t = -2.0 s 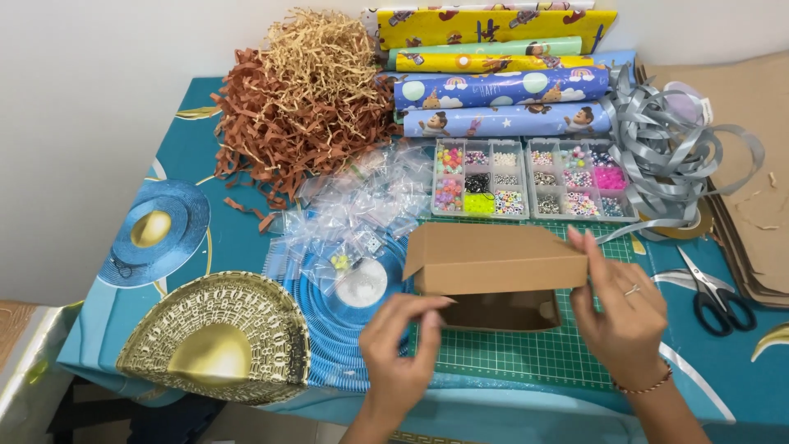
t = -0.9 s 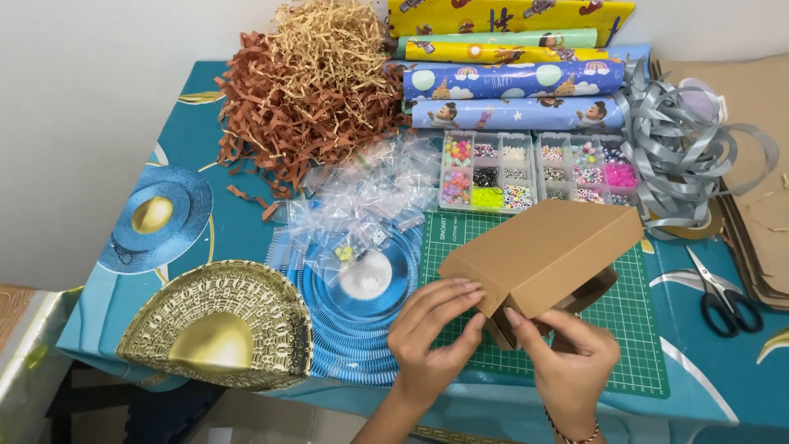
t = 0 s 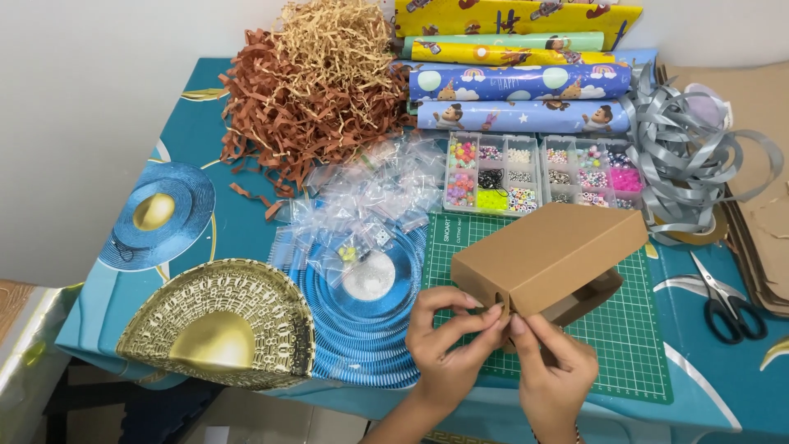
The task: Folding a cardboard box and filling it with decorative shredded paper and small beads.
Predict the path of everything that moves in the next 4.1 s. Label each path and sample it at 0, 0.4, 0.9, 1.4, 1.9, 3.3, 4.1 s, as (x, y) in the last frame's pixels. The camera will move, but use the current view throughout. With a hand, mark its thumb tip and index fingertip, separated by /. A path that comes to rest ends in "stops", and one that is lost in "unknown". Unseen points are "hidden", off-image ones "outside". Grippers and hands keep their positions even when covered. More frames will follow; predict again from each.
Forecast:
brown cardboard box: (546, 274) (546, 274) (542, 275) (535, 273) (529, 274) (508, 262) (515, 265)
left hand: (503, 314)/(497, 314) (500, 307)/(491, 308) (493, 315)/(481, 313) (494, 312)/(483, 310) (485, 321)/(479, 318) (473, 313)/(474, 309) (485, 319)/(474, 279)
right hand: (518, 323)/(518, 310) (516, 320)/(527, 306) (511, 327)/(517, 317) (512, 320)/(512, 316) (505, 323)/(507, 315) (511, 329)/(490, 300) (522, 315)/(509, 304)

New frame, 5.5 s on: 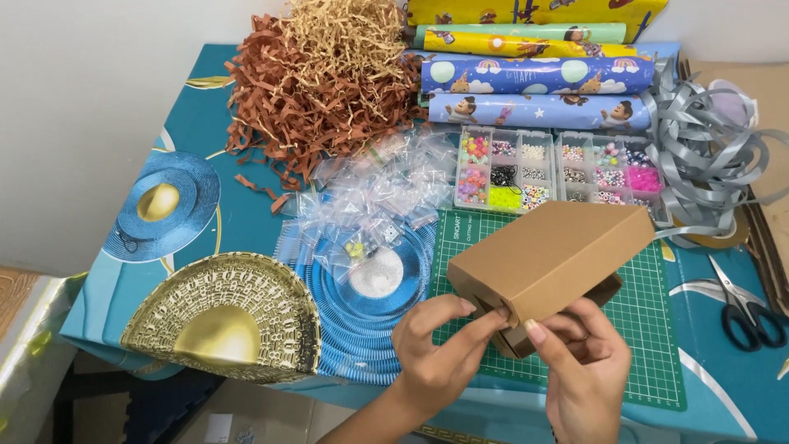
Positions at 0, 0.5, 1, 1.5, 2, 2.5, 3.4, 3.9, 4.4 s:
brown cardboard box: (549, 274) (563, 295) (569, 302) (569, 303) (536, 310) (521, 282) (486, 278) (516, 274) (491, 254)
bunch of tan shredded paper: (346, 32) (346, 32) (346, 32) (346, 32) (346, 32) (346, 32) outside hidden hidden
left hand: (490, 310)/(499, 311) (491, 294)/(484, 296) (480, 314)/(488, 321) (491, 315)/(500, 329) (466, 251)/(473, 209) (478, 218)/(473, 188) (468, 227)/(474, 208) (468, 222)/(464, 203) (431, 210)/(421, 182)
right hand: (532, 323)/(547, 290) (539, 313)/(537, 296) (519, 302)/(521, 320) (521, 297)/(523, 294) (571, 331)/(552, 330) (513, 136)/(510, 128) outside unknown

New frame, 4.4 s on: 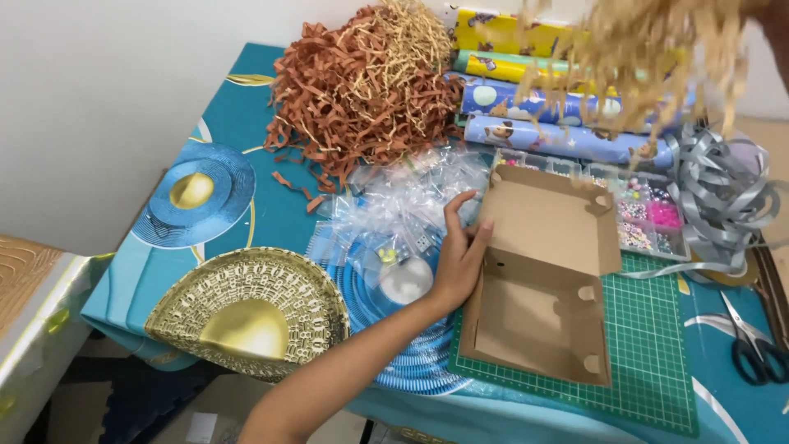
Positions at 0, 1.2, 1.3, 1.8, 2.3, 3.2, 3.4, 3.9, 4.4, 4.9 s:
brown cardboard box: (542, 271) (543, 270) (547, 271) (546, 271) (548, 270) (555, 266) (554, 264) (567, 274) (570, 284) (569, 283)
bunch of tan shredded paper: hidden (521, 315) (523, 316) (524, 307) (525, 324) (543, 319) (537, 313) (560, 337) stops
small bag of yellow beads: (388, 255) (388, 255) (388, 255) (388, 255) (388, 255) (388, 255) (388, 255) (388, 255) (388, 255) (404, 237)
left hand: (486, 224)/(475, 196) (487, 227)/(475, 210) (488, 227)/(476, 210) (491, 228)/(479, 211) (487, 227)/(477, 211) (498, 232)/(479, 210) (498, 231)/(479, 209) (511, 241)/(494, 215) (505, 244)/(496, 218) (502, 250)/(505, 237)

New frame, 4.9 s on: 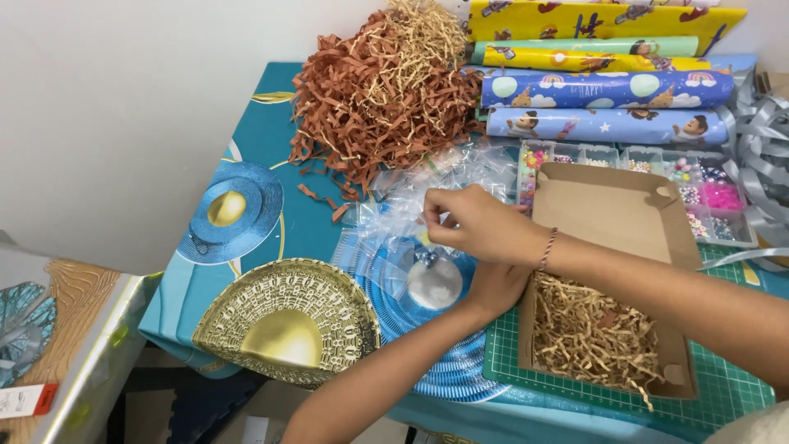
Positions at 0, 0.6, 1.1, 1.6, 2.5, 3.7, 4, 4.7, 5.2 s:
small bag of yellow beads: (427, 239) (565, 307) (549, 304) (554, 303) (554, 316) stops
small bag with pale blue dice charm: (448, 245) (448, 245) (448, 245) (448, 245) (448, 245) (444, 238) (493, 231) (591, 303) (594, 323)
left hand: (532, 247)/(534, 232) (542, 242)/(526, 217) (538, 240)/(524, 215) (538, 239)/(524, 215) (542, 247)/(526, 219) (539, 247)/(535, 231) (541, 249)/(529, 238) (546, 248)/(529, 224) (546, 250)/(529, 225)
right hand: (433, 229)/(438, 231) (580, 306)/(584, 285) (567, 299)/(579, 293) (572, 330)/(557, 314) (476, 259)/(475, 253) (458, 223)/(458, 224) (512, 222)/(492, 223) (612, 330)/(598, 318) (589, 335)/(586, 315)

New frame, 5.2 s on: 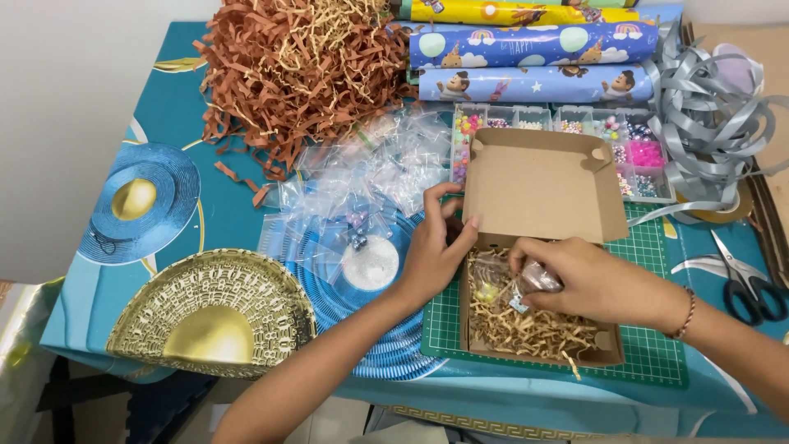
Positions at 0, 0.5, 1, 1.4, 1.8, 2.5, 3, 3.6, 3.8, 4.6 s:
small bag with pale blue dice charm: (528, 289) (523, 293) (512, 294) stops
small bag of purple beads: hidden hidden hidden hidden hidden (353, 213) (348, 213) (415, 203) (528, 314) (541, 330)
left hand: (477, 219)/(461, 194) (477, 219)/(461, 194) (478, 219)/(461, 192) (478, 220)/(461, 194) (419, 229)/(424, 252) (469, 200)/(467, 203) (472, 211)/(473, 192) (478, 222)/(463, 214) (478, 218)/(460, 195) (477, 217)/(461, 195)
right hand: (523, 301)/(520, 281) (533, 285)/(533, 269) (558, 327)/(581, 345) (512, 367)/(545, 375) (370, 261)/(377, 257) (386, 211)/(378, 214) (369, 215)/(361, 208) (439, 205)/(440, 208) (549, 288)/(539, 306) (544, 341)/(554, 348)

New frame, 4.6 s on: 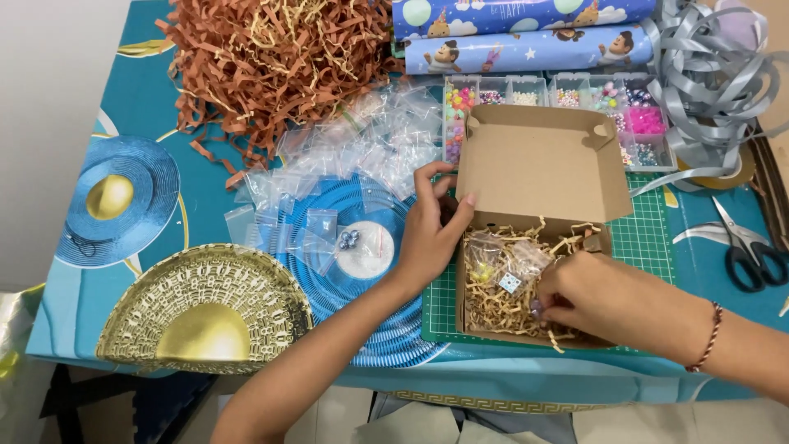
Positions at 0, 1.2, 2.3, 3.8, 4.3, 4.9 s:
brown cardboard box: (540, 222) (541, 223) (542, 223) (528, 247) (520, 266) (514, 262)
small bag of dark blue beads: (349, 239) (486, 266) (497, 315) (490, 294) hidden hidden
left hand: (471, 197)/(454, 174) (473, 197)/(456, 174) (472, 197)/(456, 174) (426, 204)/(466, 181) (440, 319)/(476, 249) (449, 311)/(475, 272)
right hand: (545, 319)/(555, 326) (502, 269)/(483, 263) (510, 303)/(513, 281) (611, 231)/(595, 184) (598, 307)/(567, 249) (573, 312)/(564, 277)

